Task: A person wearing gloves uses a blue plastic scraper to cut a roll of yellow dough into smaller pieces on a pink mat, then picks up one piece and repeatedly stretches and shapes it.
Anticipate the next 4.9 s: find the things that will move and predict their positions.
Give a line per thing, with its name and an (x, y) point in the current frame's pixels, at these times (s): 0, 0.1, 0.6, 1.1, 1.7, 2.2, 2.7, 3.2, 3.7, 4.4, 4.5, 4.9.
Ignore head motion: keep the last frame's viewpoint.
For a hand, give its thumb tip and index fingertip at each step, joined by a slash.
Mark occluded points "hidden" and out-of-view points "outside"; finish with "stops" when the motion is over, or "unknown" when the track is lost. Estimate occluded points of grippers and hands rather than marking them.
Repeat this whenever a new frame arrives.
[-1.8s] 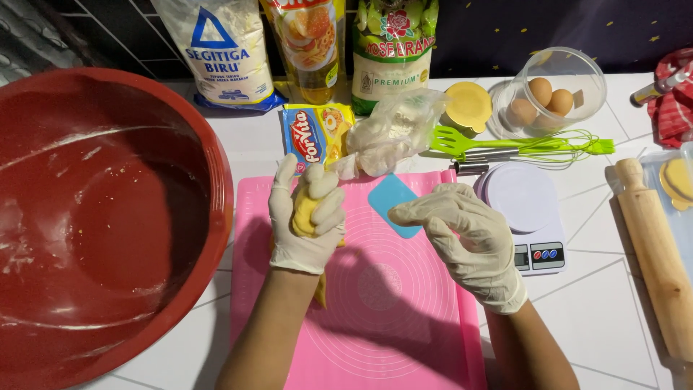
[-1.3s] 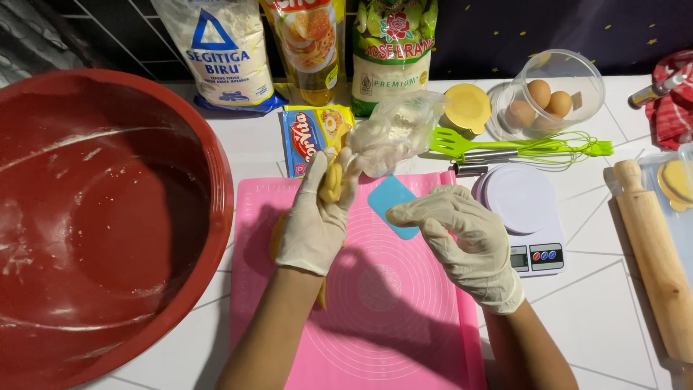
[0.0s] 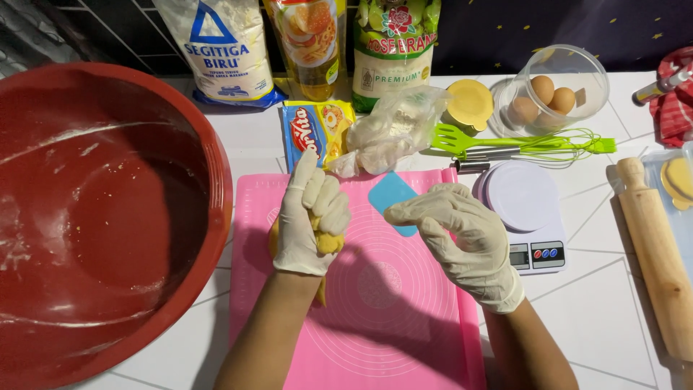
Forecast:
small yellow dough piece: (325, 233) (326, 233) (327, 221) (372, 212) (383, 226) (370, 204) (377, 231) (319, 203) (332, 204) (326, 200) (324, 201) (325, 186)
left hand: (305, 158)/(303, 205) (301, 160)/(302, 206) (294, 165)/(301, 206) (342, 165)/(349, 181) (367, 176)/(367, 177) (354, 161)/(370, 167) (394, 200)/(397, 237) (310, 154)/(317, 198) (313, 153)/(338, 176) (311, 152)/(324, 168) (309, 152)/(316, 157) (302, 146)/(316, 148)
right hand: (411, 215)/(404, 224) (406, 217)/(400, 225) (363, 239)/(367, 224) (381, 225)/(393, 203) (373, 246)/(363, 221) (377, 232)/(376, 209) (370, 256)/(399, 166) (406, 214)/(415, 162) (425, 204)/(412, 174) (418, 199)/(400, 188) stops

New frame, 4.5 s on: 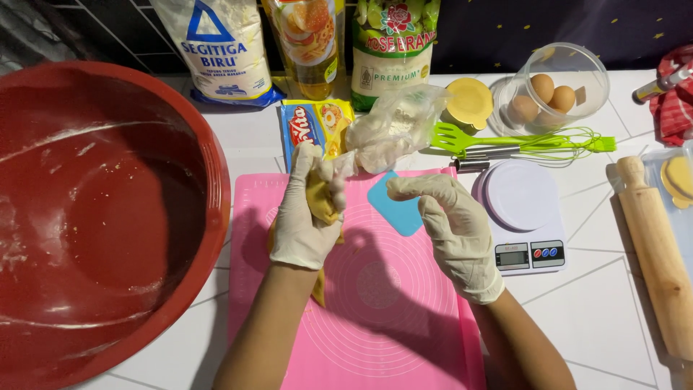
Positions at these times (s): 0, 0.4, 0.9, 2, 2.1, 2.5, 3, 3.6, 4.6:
small yellow dough piece: (322, 199) (322, 184) (309, 212) (310, 203) (328, 184) (316, 200) (319, 193) (317, 202) (322, 198)
left hand: (306, 150)/(313, 155) (299, 143)/(314, 145) (289, 151)/(296, 197) (285, 157)/(298, 187) (308, 149)/(326, 139) (299, 150)/(312, 167) (309, 151)/(324, 147) (294, 154)/(313, 180) (302, 160)/(320, 172)
right hand: (417, 197)/(396, 187) (416, 197)/(397, 190) (412, 200)/(397, 197) (408, 199)/(391, 196) stops

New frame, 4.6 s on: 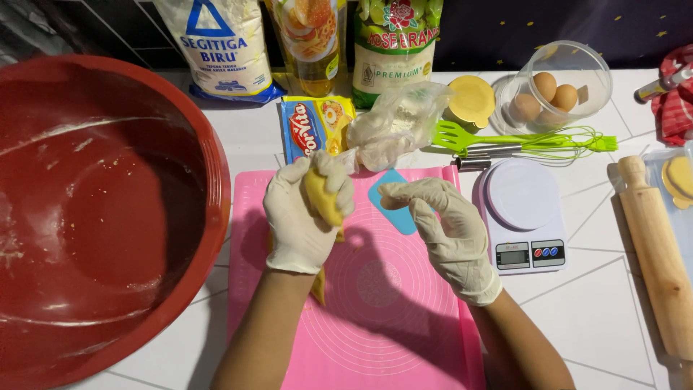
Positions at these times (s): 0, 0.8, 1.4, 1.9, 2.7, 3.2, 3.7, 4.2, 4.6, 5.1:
small yellow dough piece: (322, 195) (309, 207) (322, 217) (314, 202) (318, 201) (359, 196) (368, 218) (361, 209) (327, 204) (360, 233)
left hand: (301, 157)/(319, 169) (276, 150)/(299, 191) (307, 150)/(312, 183) (291, 147)/(315, 163) (303, 150)/(317, 176) (336, 159)/(358, 165) (381, 205)/(367, 170) (356, 147)/(384, 152) (314, 140)/(355, 131) (327, 143)/(375, 128)
right hand: (405, 199)/(391, 199) (403, 199)/(389, 199) (399, 200)/(386, 203) (403, 199)/(390, 200) (400, 197)/(388, 196) (372, 220)/(380, 201) (370, 237)/(388, 170) (357, 228)/(370, 190) (354, 231)/(337, 207) (350, 267)/(352, 199)

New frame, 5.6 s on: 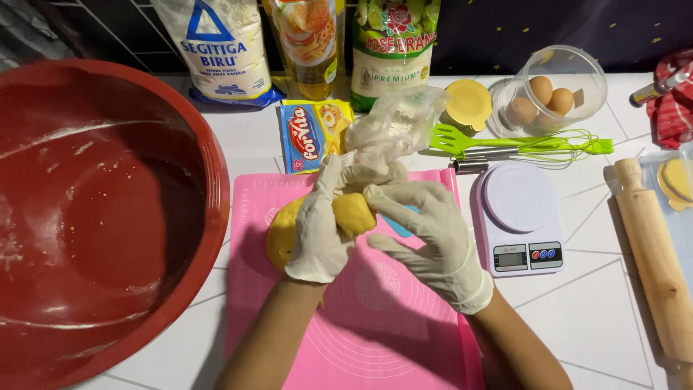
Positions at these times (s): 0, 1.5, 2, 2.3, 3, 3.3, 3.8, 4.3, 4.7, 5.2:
small yellow dough piece: (353, 214) (399, 212) (403, 215) (393, 205) (515, 183) (528, 194) (530, 200) (530, 200) (530, 200) (525, 197)
left hand: (341, 151)/(387, 170) (379, 166)/(407, 176) (396, 198)/(410, 192) (399, 216)/(406, 202) (386, 206)/(390, 169) (389, 206)/(390, 169) (410, 221)/(402, 185) (379, 278)/(388, 263) (375, 279)/(383, 263) (373, 280)/(379, 263)
right hand: (366, 235)/(371, 202) (371, 218)/(388, 181) (379, 222)/(391, 180) (385, 229)/(393, 179) (511, 193)/(533, 165) (520, 202)/(548, 179) (488, 233)/(496, 218) (422, 264)/(419, 261) (427, 261)/(423, 258) (507, 215)/(535, 180)

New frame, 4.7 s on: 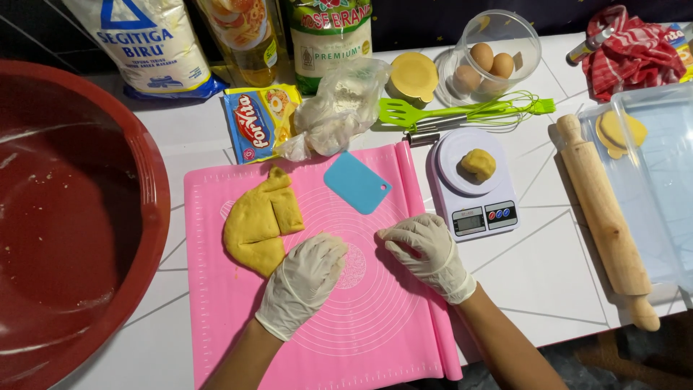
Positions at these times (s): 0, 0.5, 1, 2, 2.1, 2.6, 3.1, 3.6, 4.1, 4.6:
small yellow dough piece: (478, 165) (475, 164) (333, 245) (342, 243) (341, 243) (341, 242) (341, 245) (333, 250) (318, 239) (333, 248)
blue plastic scraper: (357, 183) (357, 183) (357, 183) (346, 184) (344, 185) (369, 223) (359, 230) (334, 222) (357, 235) (366, 197)
left hand: (337, 261)/(344, 245) (333, 262)/(338, 244) (335, 259)/(330, 231) (348, 257)/(355, 236) (346, 257)/(353, 238) (351, 255)/(347, 233) (350, 258)/(342, 240) (329, 255)/(330, 240) (328, 248)/(316, 231) (332, 250)/(327, 227)
right hand: (387, 237)/(383, 234) (461, 184)/(483, 146) (334, 258)/(327, 231) (349, 208)/(365, 173) (349, 205)/(363, 173) (379, 231)/(374, 221) (368, 241)/(373, 240) (353, 245)/(352, 240) (373, 246)/(374, 235) (373, 218)/(376, 181)

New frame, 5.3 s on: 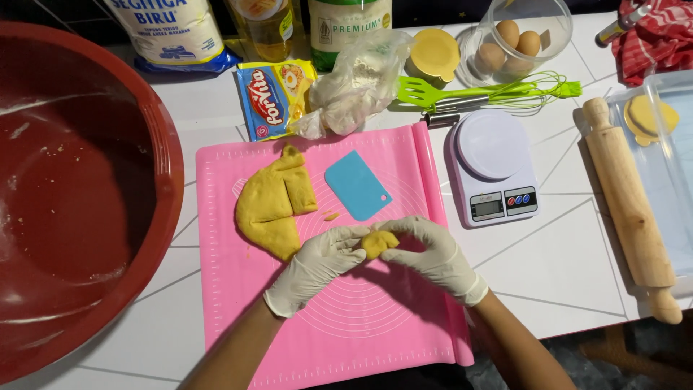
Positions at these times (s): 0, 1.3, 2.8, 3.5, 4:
small yellow dough piece: (378, 244) (500, 160) (413, 200) (357, 233) (349, 235)
left hand: (369, 256)/(368, 228) (341, 237)/(330, 244) (326, 223)/(326, 206) (364, 246)/(360, 225) (345, 248)/(344, 237)
right hand: (374, 259)/(375, 229) (409, 240)/(409, 239) (407, 208)/(411, 189) (355, 214)/(381, 172) (356, 212)/(370, 156)

